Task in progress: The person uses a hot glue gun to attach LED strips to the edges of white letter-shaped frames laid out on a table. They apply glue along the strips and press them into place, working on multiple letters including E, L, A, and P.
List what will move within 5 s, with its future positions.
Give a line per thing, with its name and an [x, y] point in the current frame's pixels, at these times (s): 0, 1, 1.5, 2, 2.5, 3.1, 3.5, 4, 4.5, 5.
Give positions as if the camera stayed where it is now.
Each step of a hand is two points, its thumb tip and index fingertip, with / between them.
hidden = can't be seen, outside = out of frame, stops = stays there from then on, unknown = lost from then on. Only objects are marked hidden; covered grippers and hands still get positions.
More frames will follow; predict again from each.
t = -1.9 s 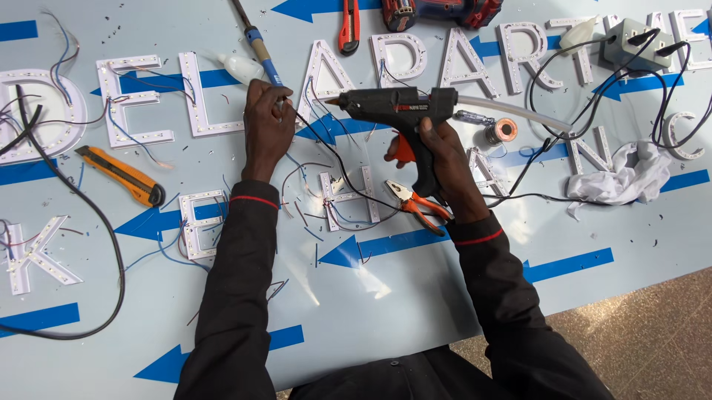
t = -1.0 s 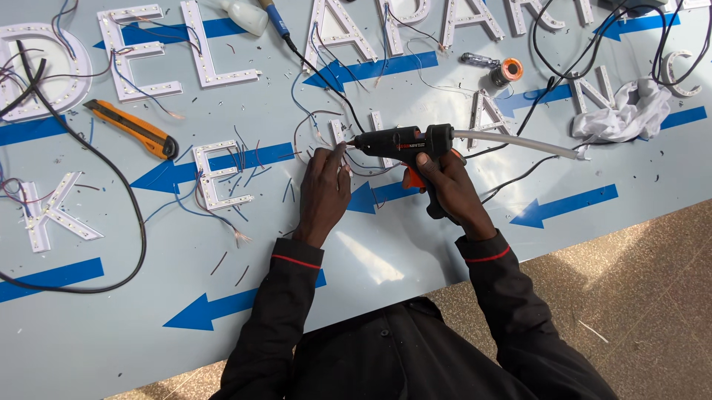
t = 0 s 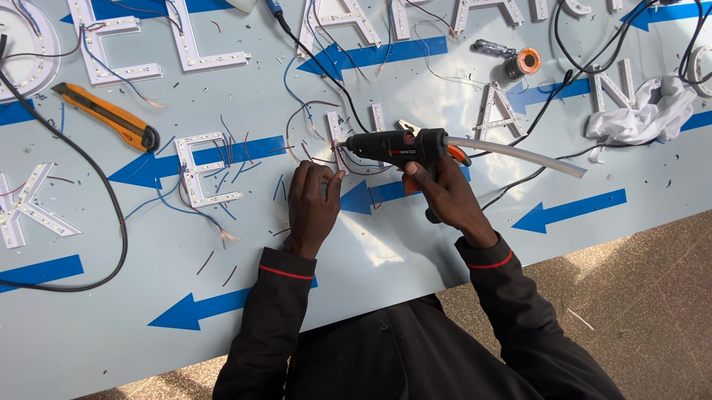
left hand: [341, 172]/[335, 179] [335, 171]/[335, 179] [334, 167]/[338, 169] [333, 160]/[334, 145] [336, 162]/[338, 148] [335, 163]/[337, 149] [334, 167]/[337, 157] [334, 165]/[334, 148] stops

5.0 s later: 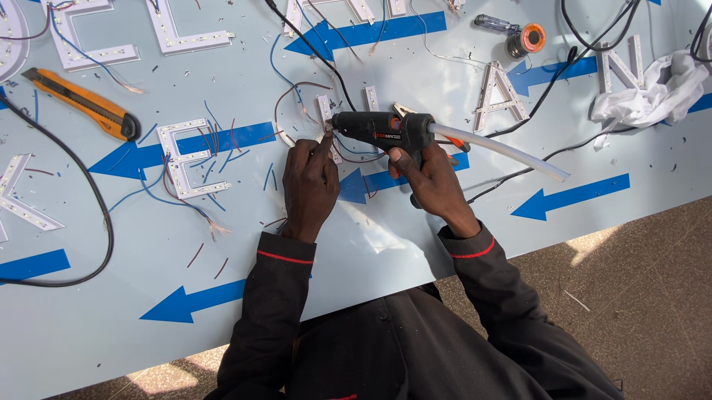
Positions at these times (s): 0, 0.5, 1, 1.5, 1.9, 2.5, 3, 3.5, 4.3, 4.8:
black hot glue gun: [387, 130] [413, 125] [428, 178] [333, 223] [229, 176] [221, 160] [213, 164] [223, 162] [225, 160] [217, 157]
left hand: [326, 154]/[331, 138] [328, 148]/[329, 152] [307, 186]/[300, 195] [242, 233]/[239, 237] [176, 231]/[191, 228] [171, 180]/[168, 169] [167, 179]/[167, 169] stops
right hand: [393, 148]/[387, 145] [419, 147]/[406, 137] [431, 207]/[413, 184] [337, 252]/[321, 226] [247, 193]/[243, 181] [226, 177]/[236, 176] [217, 179]/[221, 180] [229, 178]/[233, 179] [232, 177]/[237, 177] [226, 175]/[228, 173]

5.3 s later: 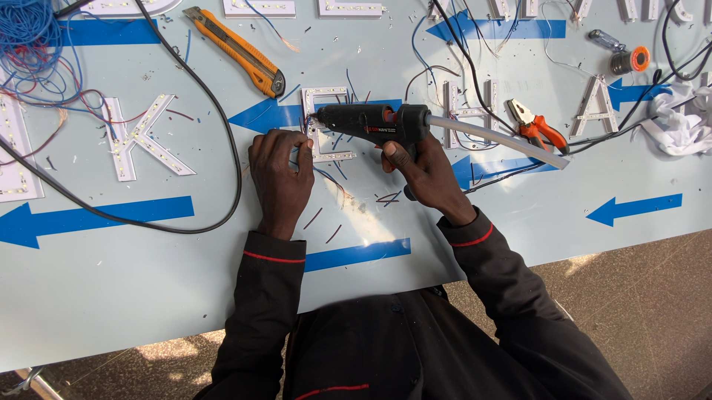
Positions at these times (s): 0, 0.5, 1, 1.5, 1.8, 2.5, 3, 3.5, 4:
black hot glue gun: [379, 123] [378, 121] [376, 118] [382, 128] [379, 126] [381, 139] [433, 167] [590, 39] [528, 79]
left hand: [307, 139]/[309, 138] [309, 139]/[310, 139] [308, 139]/[309, 139] [305, 140]/[309, 140] [304, 141]/[308, 140] [304, 143]/[309, 140] [288, 174]/[284, 180] [364, 141]/[359, 127] [490, 114]/[513, 94]
right hand: [387, 141]/[381, 141] [384, 137]/[377, 139] [381, 137]/[376, 138] [388, 146]/[384, 146] [385, 144]/[382, 145] [386, 156]/[382, 156] [442, 201]/[430, 173] [580, 104]/[541, 47] [528, 148]/[563, 86]

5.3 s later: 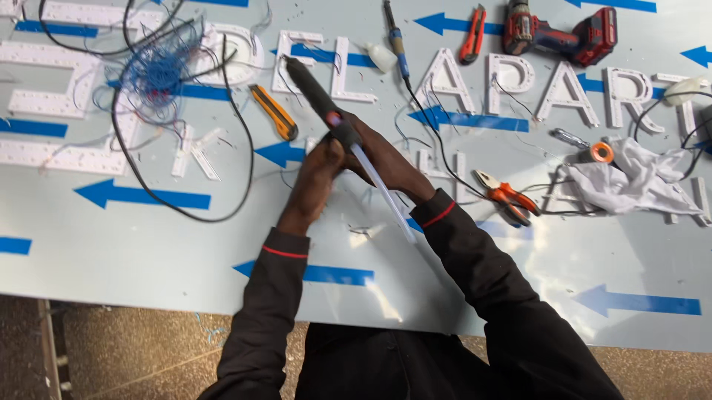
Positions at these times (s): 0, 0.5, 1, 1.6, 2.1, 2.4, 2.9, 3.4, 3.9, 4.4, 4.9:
black hot glue gun: [332, 113] [305, 42] [302, 36] [303, 40] [301, 40] [300, 40] [299, 39] [313, 36] [312, 39] [313, 41] [325, 37]
left hand: [333, 139]/[355, 128] [290, 87]/[277, 64] [291, 87]/[283, 73] stops
right hand: [336, 161]/[330, 111] [302, 58]/[305, 60] [303, 45]/[309, 57] [303, 50]/[310, 61] [302, 49]/[307, 59] [301, 50]/[307, 60] [300, 51]/[306, 61] [309, 42]/[316, 55] [310, 46]/[315, 60] [311, 50]/[316, 62] [325, 50]/[332, 61]

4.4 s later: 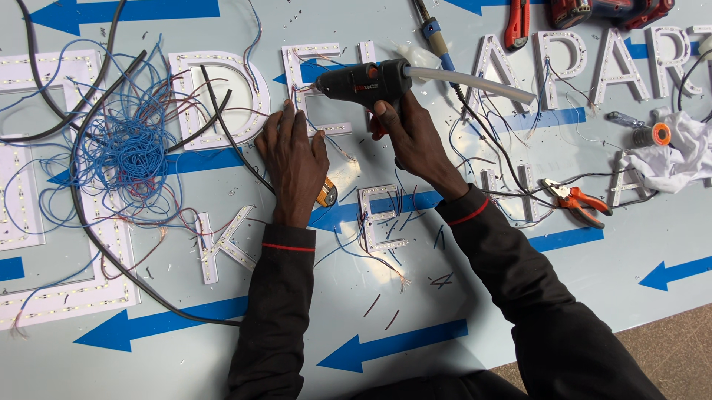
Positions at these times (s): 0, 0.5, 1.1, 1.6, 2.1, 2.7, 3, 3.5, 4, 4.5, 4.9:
black hot glue gun: [370, 83] [392, 79] [395, 83] [434, 127] [417, 189] [415, 268] [433, 314] outside [252, 257] [256, 252] [259, 252]
left hand: [319, 128]/[303, 112] [318, 128]/[303, 112] [318, 128]/[303, 112] [320, 146]/[309, 133] [298, 219]/[300, 221] [346, 293]/[340, 297] [392, 333]/[395, 334] [352, 347]/[348, 349] [198, 293]/[191, 286] [206, 280]/[203, 276] [204, 280]/[203, 277]
right hand: [376, 101]/[373, 108] [402, 102]/[400, 106] [419, 97]/[387, 97] [464, 154]/[422, 140] [439, 212]/[404, 195] [436, 293]/[402, 270] [455, 341]/[418, 312] outside [267, 270]/[268, 264] [268, 267]/[271, 262] [272, 270]/[273, 262]

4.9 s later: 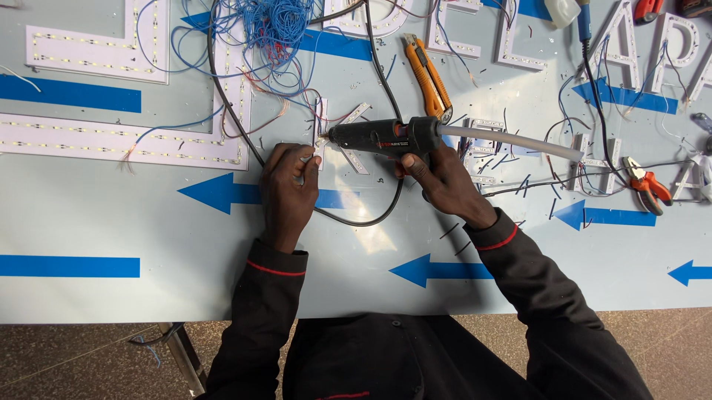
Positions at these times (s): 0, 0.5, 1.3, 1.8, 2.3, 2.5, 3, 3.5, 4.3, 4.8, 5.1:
black hot glue gun: [390, 137] [388, 137] [388, 138] [386, 139] [390, 144] [388, 143] [387, 142] [387, 133] [444, 161] [394, 202] [347, 203]
left hand: [316, 156]/[317, 153] [315, 157]/[315, 153] [315, 158]/[315, 154] [315, 157]/[315, 153] [316, 157]/[315, 153] [315, 157]/[315, 152] [314, 157]/[315, 151] [314, 155]/[314, 150] [345, 182]/[357, 179] [349, 235]/[359, 228] [295, 214]/[278, 189]
right hand: [402, 155]/[396, 151] [401, 155]/[395, 149] [403, 157]/[395, 150] [404, 156]/[394, 151] [404, 162]/[397, 158] [404, 163]/[398, 160] [402, 160]/[396, 155] [401, 152]/[394, 142] [432, 196]/[428, 176] [390, 239]/[375, 215] [348, 238]/[333, 214]

